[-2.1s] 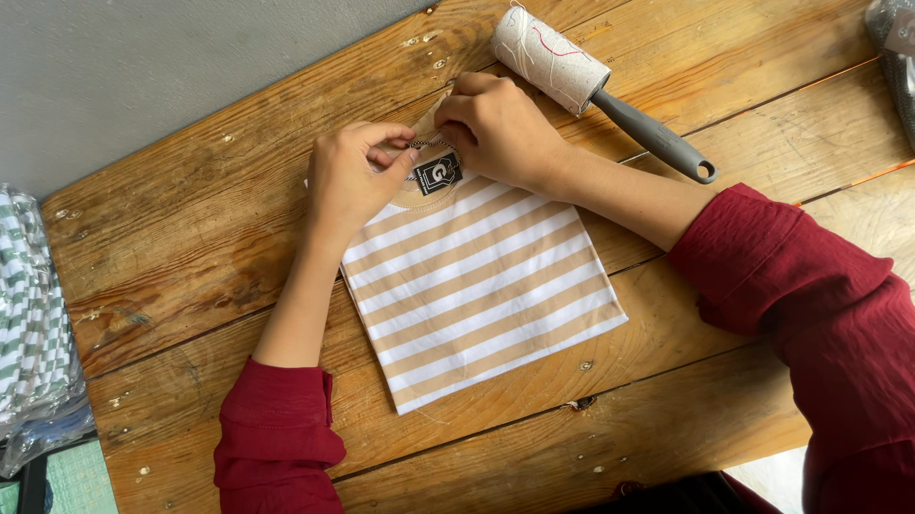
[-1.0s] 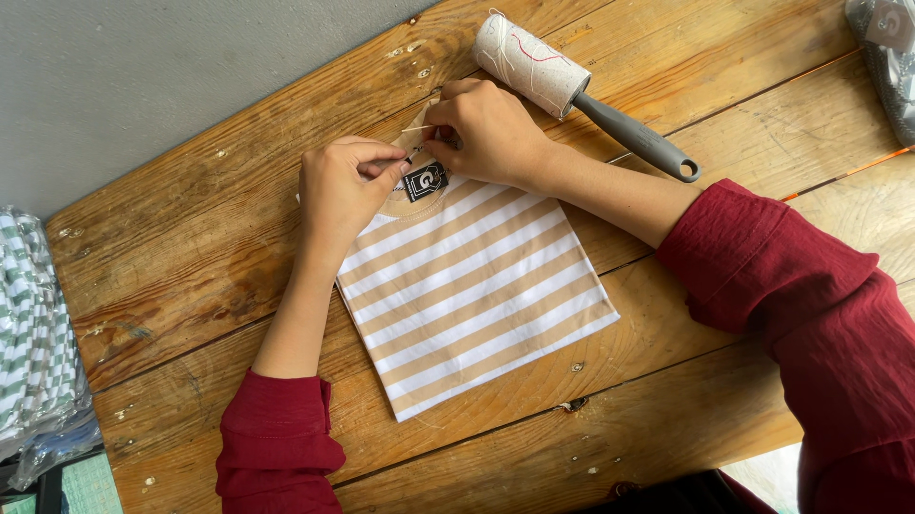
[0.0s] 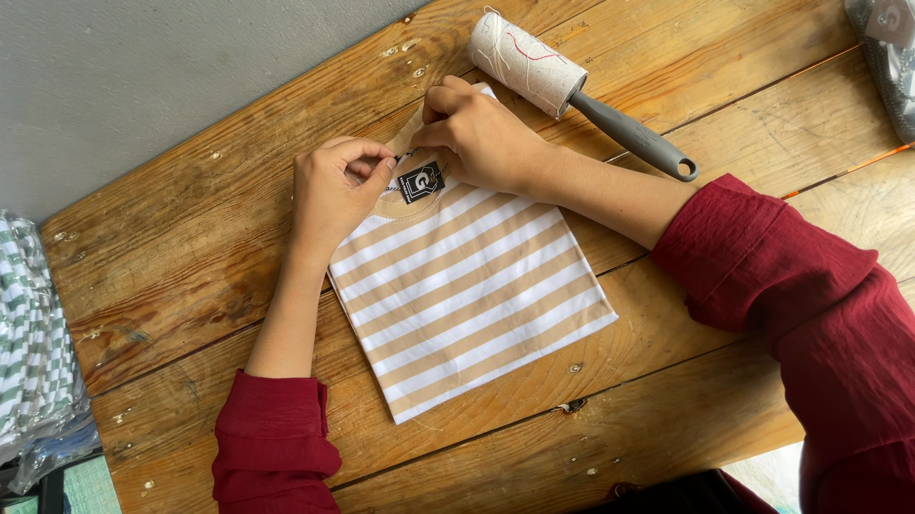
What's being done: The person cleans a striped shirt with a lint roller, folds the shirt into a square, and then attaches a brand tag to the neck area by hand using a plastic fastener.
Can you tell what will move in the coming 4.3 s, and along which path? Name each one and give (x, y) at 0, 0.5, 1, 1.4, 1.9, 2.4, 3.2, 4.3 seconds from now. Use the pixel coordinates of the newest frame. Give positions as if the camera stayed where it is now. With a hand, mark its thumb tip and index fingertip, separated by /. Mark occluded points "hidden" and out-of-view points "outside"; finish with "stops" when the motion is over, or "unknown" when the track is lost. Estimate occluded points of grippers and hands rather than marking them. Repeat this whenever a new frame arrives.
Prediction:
right hand: (436, 142)/(408, 148) (429, 146)/(408, 150) (431, 141)/(408, 148) (432, 147)/(406, 152) (420, 131)/(416, 142) (442, 135)/(421, 136) (432, 123)/(422, 133) (414, 145)/(413, 134)

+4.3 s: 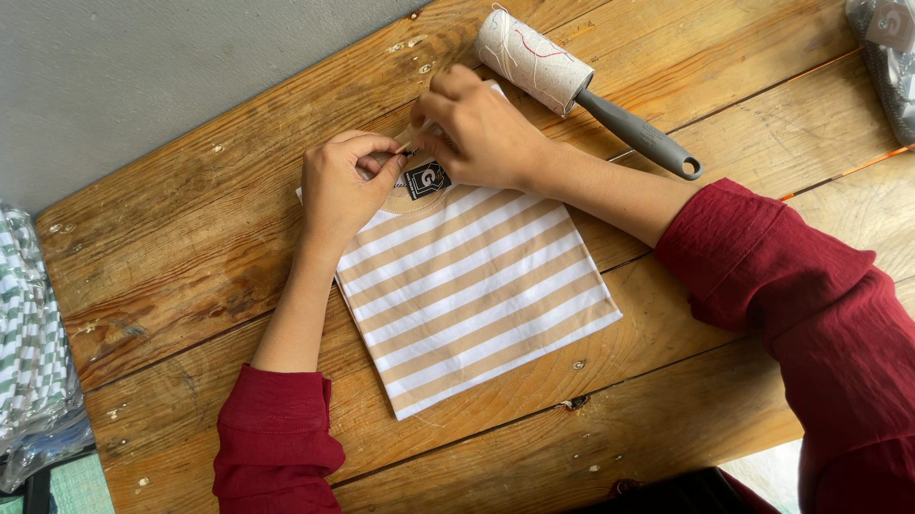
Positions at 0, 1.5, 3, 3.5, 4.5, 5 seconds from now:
right hand: (422, 139)/(421, 129) (420, 126)/(423, 126) (423, 125)/(436, 126) (411, 137)/(431, 120) (431, 133)/(431, 128) (439, 129)/(426, 127)

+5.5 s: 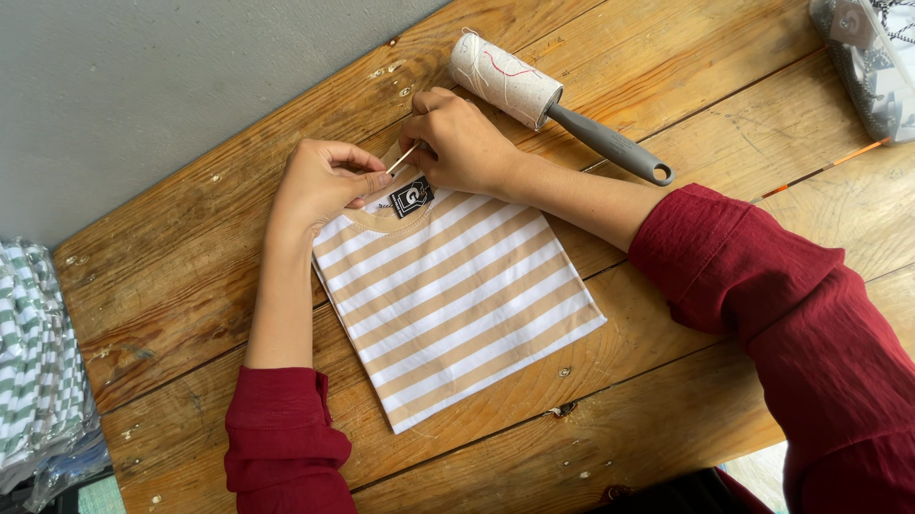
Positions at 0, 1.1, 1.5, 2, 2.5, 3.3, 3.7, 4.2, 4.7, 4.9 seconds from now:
thin wooden toothpick: (403, 157) (398, 165) (399, 167) (396, 168) (397, 162) (399, 152) (392, 146) (406, 151) (404, 107) (405, 114)
right hand: (418, 153)/(406, 150) (404, 144)/(410, 144) (404, 146)/(411, 145) (402, 150)/(410, 148) (377, 169)/(364, 138) (416, 172)/(402, 176) (405, 166)/(398, 168) (404, 172)/(393, 173) (389, 141)/(397, 149) (391, 145)/(404, 154)

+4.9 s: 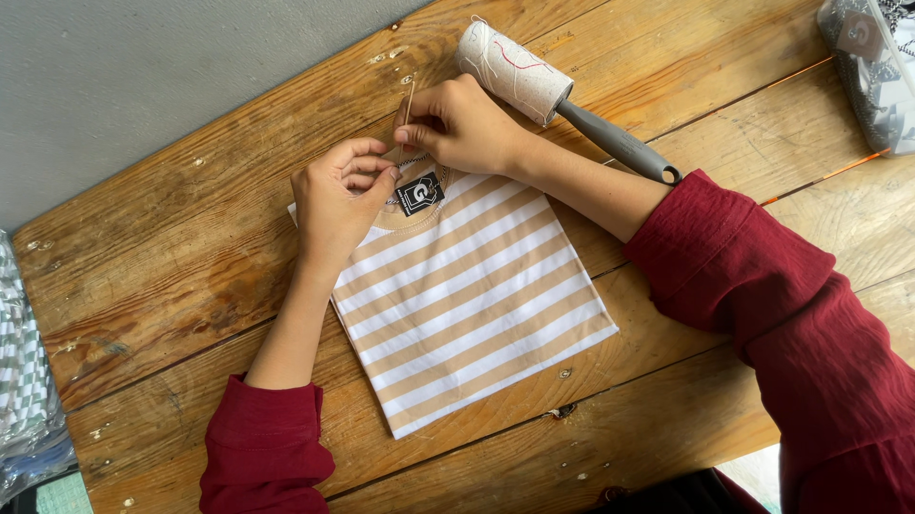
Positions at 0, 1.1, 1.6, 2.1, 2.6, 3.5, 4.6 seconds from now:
thin wooden toothpick: (409, 104) (412, 110) (412, 112) (412, 111) (410, 102) (400, 163) (381, 112)
left hand: (394, 172)/(389, 151) (395, 175)/(389, 154) (394, 175)/(389, 154) (394, 174)/(388, 156) (393, 174)/(396, 162) (402, 179)/(390, 158) (404, 174)/(401, 169)
right hand: (393, 136)/(406, 146) (395, 143)/(399, 152) (395, 143)/(400, 154) (396, 145)/(399, 151) (397, 132)/(397, 145) (410, 166)/(397, 166) (394, 104)/(397, 128)

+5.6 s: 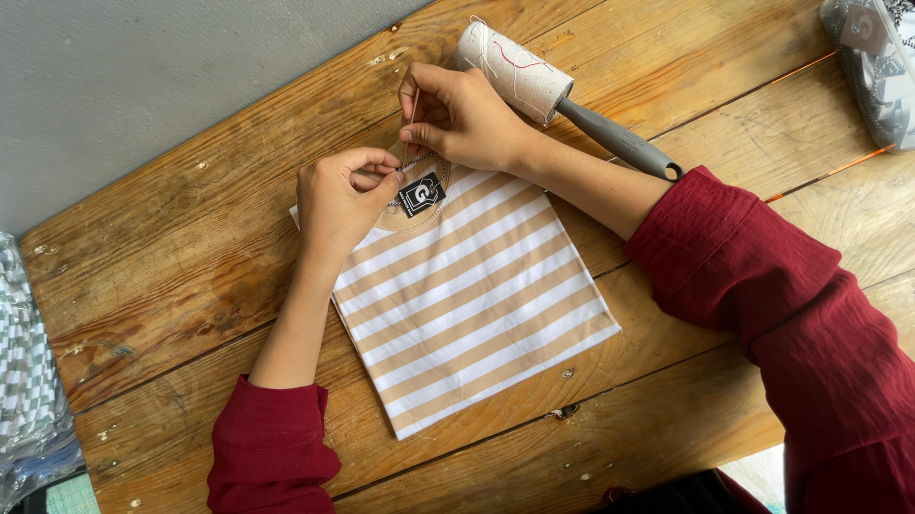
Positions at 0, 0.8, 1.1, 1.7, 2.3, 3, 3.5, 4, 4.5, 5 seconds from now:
black brand tag with string: (420, 194) (419, 195) (420, 197) (421, 196) (422, 196) (418, 194) (420, 194) (415, 202) (410, 210) (372, 191)
left hand: (398, 174)/(398, 167) (392, 179)/(389, 165) (391, 176)/(394, 165) (390, 174)/(394, 164) (392, 174)/(396, 164) (371, 186)/(375, 186) (369, 190)/(370, 193) (365, 187)/(369, 183) (385, 230)/(371, 220) (350, 178)/(339, 177)
right hand: (400, 135)/(412, 119) (406, 149)/(409, 151) (418, 146)/(415, 150) (426, 141)/(420, 145) (420, 144)/(418, 150) (424, 135)/(426, 140) unknown

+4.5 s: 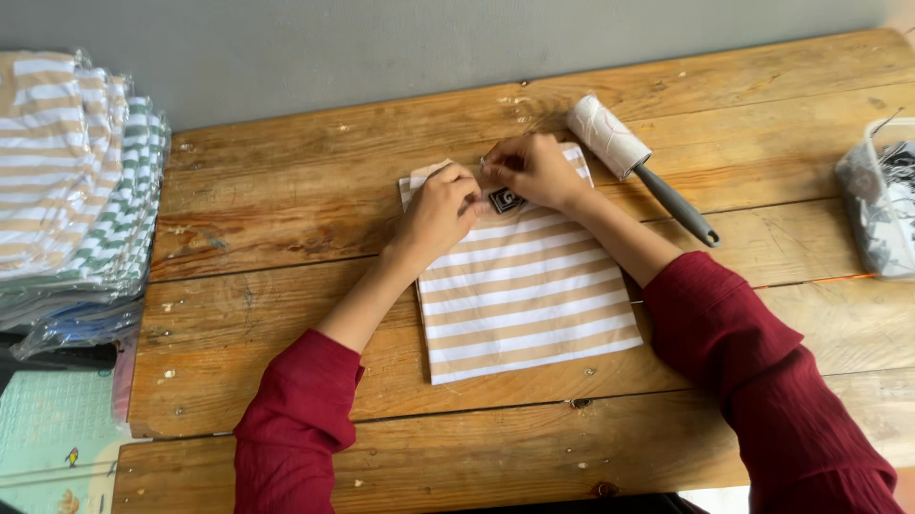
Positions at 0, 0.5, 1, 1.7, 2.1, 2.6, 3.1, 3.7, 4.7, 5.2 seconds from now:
black brand tag with string: (506, 198) (490, 171) (500, 187) (505, 192) (497, 183) (495, 194) stops
left hand: (484, 206)/(477, 194) (484, 153)/(469, 154) (494, 197)/(484, 172) (504, 190)/(498, 192) (510, 189)/(483, 154) (509, 173)/(502, 171) (493, 164)/(486, 168) (489, 185)/(482, 153) (488, 186)/(483, 147) (490, 183)/(467, 139)
right hand: (487, 169)/(485, 166) (480, 171)/(479, 170) (493, 146)/(497, 153) (498, 133)/(500, 142) (488, 141)/(491, 144) (486, 132)/(495, 126) (493, 177)/(489, 163) (492, 178)/(489, 173) (491, 166)/(486, 158) (482, 167)/(480, 170)

